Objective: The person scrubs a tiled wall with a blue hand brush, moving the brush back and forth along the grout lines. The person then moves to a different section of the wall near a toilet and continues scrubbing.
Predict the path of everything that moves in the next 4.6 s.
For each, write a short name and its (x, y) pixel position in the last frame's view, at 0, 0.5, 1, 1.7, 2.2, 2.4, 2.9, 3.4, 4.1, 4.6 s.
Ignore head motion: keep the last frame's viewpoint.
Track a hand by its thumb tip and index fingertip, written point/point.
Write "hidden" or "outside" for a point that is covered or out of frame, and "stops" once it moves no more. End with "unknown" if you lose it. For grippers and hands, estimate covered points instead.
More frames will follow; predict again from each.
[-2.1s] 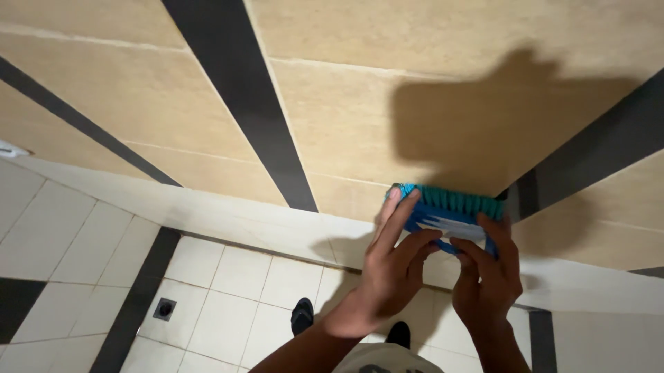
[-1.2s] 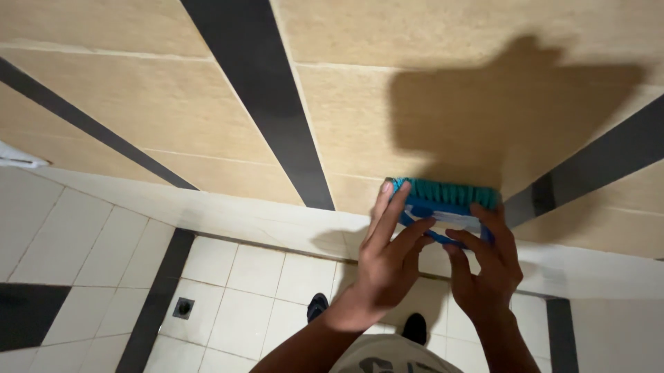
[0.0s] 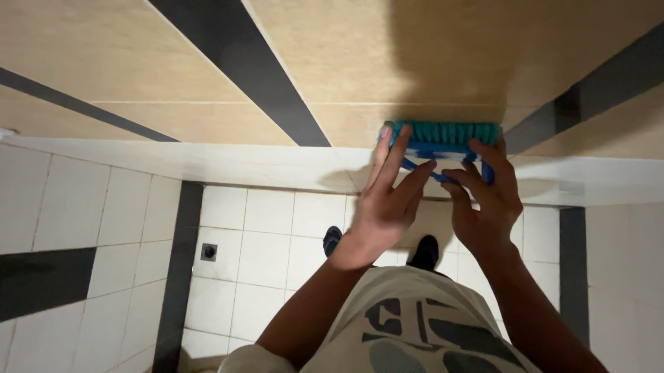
blue hand scrub brush: (444, 149) (451, 136) (465, 125) (489, 126) (570, 134) (594, 137) (580, 142) (485, 136) (382, 132) (317, 137)
left hand: (418, 177)/(432, 165) (407, 164)/(425, 145) (435, 167)/(438, 140) (457, 166)/(464, 143) (530, 173)/(553, 151) (556, 180)/(578, 158) (553, 186)/(569, 162) (458, 177)/(463, 153) (361, 172)/(355, 150) (302, 169)/(295, 150)
right hand: (448, 180)/(448, 175) (453, 171)/(458, 165) (464, 166)/(473, 156) (494, 171)/(516, 150) (569, 178)/(601, 152) (589, 179)/(623, 156) (573, 181)/(600, 165) (487, 176)/(504, 162) (395, 171)/(397, 159) (328, 170)/(327, 162)

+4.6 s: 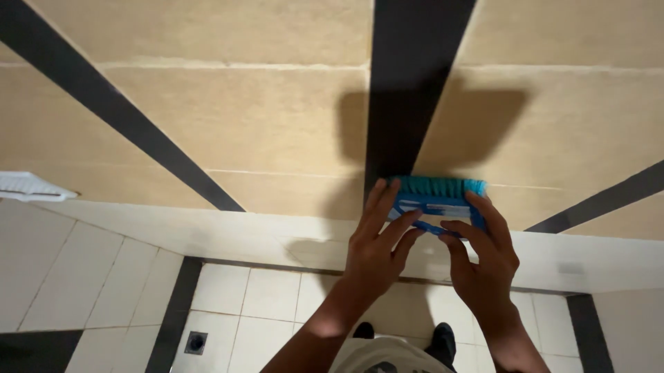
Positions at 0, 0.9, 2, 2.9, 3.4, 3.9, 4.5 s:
blue hand scrub brush: (437, 203) (407, 205) (512, 207) (605, 213) (647, 219) (648, 220) (590, 216)
left hand: (420, 231)/(419, 214) (392, 231)/(389, 215) (496, 236)/(496, 221) (590, 242)/(603, 225) (631, 246)/(646, 231) (632, 247)/(647, 230) (572, 245)/(582, 228)
right hand: (443, 233)/(447, 225) (413, 232)/(415, 225) (516, 240)/(522, 229) (601, 245)/(611, 234) (643, 249)/(655, 240) (643, 251)/(657, 242) (590, 246)/(600, 238)

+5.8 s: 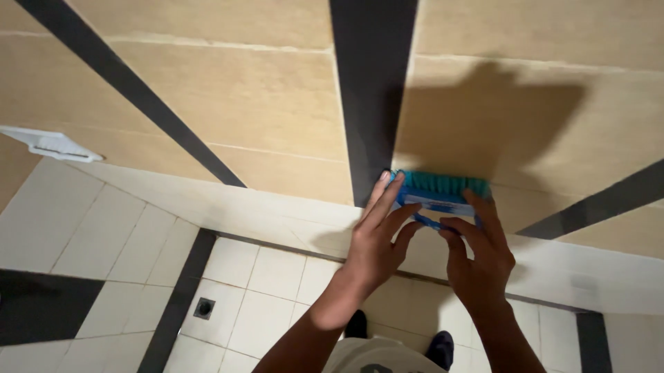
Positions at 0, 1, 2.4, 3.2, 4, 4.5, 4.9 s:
blue hand scrub brush: (439, 199) (422, 198) (547, 217) (627, 232) (588, 226) (546, 220) (516, 215)
left hand: (417, 224)/(417, 206) (399, 221)/(401, 207) (524, 242)/(534, 228) (601, 256)/(616, 244) (562, 252)/(573, 238) (522, 245)/(531, 230) (493, 239)/(499, 223)
right hand: (442, 230)/(447, 221) (426, 228)/(430, 218) (550, 250)/(556, 241) (623, 263)/(634, 255) (587, 258)/(597, 249) (548, 251)/(555, 244) (520, 247)/(525, 238)

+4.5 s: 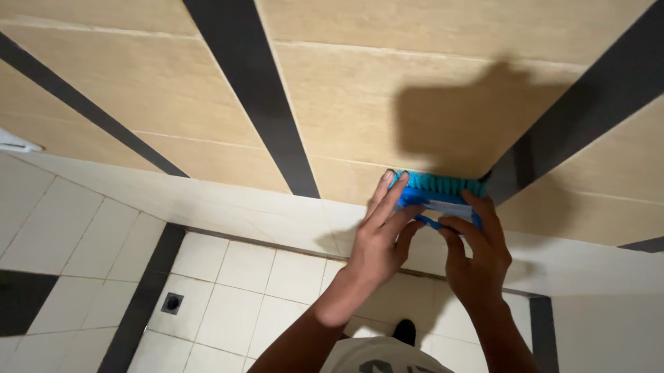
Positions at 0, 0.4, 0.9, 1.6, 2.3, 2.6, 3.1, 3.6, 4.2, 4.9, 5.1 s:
blue hand scrub brush: (439, 200) (414, 196) (379, 191) (325, 185) (327, 186) (338, 186) (367, 190) (399, 195) (439, 202) (494, 213) (499, 213)
left hand: (416, 223)/(420, 208) (392, 218)/(394, 202) (358, 212)/(357, 199) (303, 206)/(304, 193) (306, 205)/(307, 195) (316, 207)/(317, 197) (344, 210)/(347, 201) (375, 215)/(379, 205) (414, 220)/(423, 212) (471, 234)/(482, 225) (474, 234)/(486, 226)
right hand: (444, 229)/(448, 222) (420, 226)/(423, 217) (384, 221)/(385, 213) (331, 213)/(333, 205) (332, 214)/(335, 205) (346, 215)/(346, 206) (373, 219)/(375, 211) (404, 225)/(408, 217) (444, 232)/(447, 224) (497, 242)/(504, 233) (501, 244)/(509, 234)

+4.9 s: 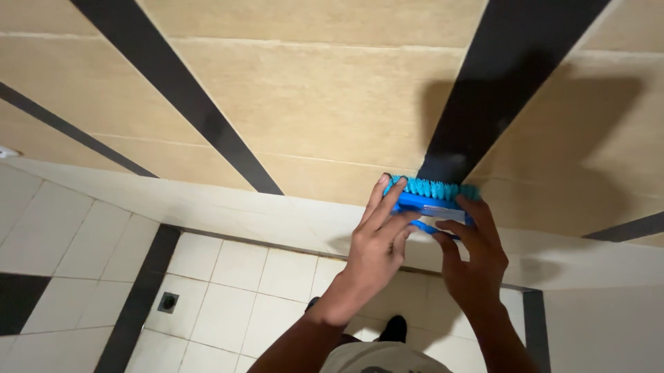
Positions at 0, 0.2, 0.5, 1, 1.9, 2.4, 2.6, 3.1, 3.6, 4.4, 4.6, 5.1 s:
blue hand scrub brush: (432, 204) (437, 205) (435, 206) (402, 201) (341, 191) (315, 188) (304, 187) (267, 184) (258, 183) (284, 186) (299, 188) (337, 192)
left hand: (407, 226)/(414, 217) (412, 226)/(420, 217) (412, 227)/(417, 218) (378, 221)/(384, 211) (316, 211)/(313, 180) (291, 208)/(286, 178) (278, 206)/(275, 177) (247, 202)/(238, 174) (239, 203)/(230, 175) (264, 207)/(259, 182) (280, 208)/(275, 184) (317, 214)/(315, 189)
right hand: (439, 234)/(443, 225) (443, 236)/(448, 226) (440, 235)/(446, 226) (409, 231)/(413, 222) (355, 221)/(357, 196) (328, 217)/(329, 192) (315, 216)/(319, 191) (280, 211)/(281, 187) (272, 210)/(270, 186) (297, 213)/(296, 190) (313, 215)/(311, 192) (350, 221)/(352, 196)

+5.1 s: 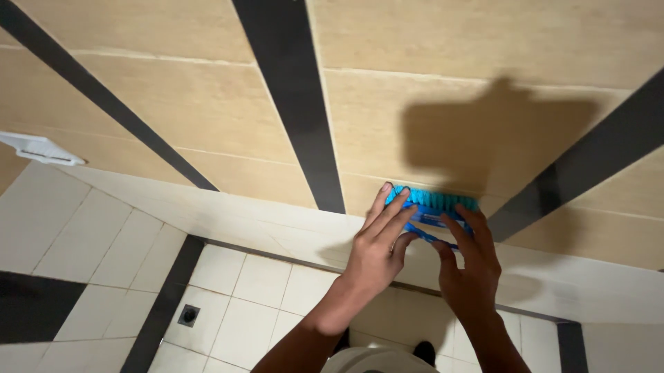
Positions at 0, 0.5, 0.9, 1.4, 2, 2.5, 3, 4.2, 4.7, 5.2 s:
blue hand scrub brush: (432, 213) (463, 219) (501, 226) (534, 234) (525, 233) (485, 224) (449, 217) (350, 205) (338, 204) (352, 205)
left hand: (411, 234)/(415, 210) (439, 239)/(447, 217) (474, 246)/(487, 225) (511, 254)/(520, 232) (505, 254)/(512, 226) (466, 245)/(468, 218) (427, 238)/(429, 209) (334, 223)/(328, 196) (321, 221)/(315, 194) (334, 223)/(330, 197)
right hand: (438, 243)/(445, 218) (468, 248)/(476, 224) (504, 255)/(515, 232) (534, 263)/(545, 241) (529, 263)/(538, 241) (489, 253)/(494, 235) (457, 247)/(458, 228) (357, 232)/(357, 216) (344, 228)/(345, 215) (358, 232)/(358, 216)

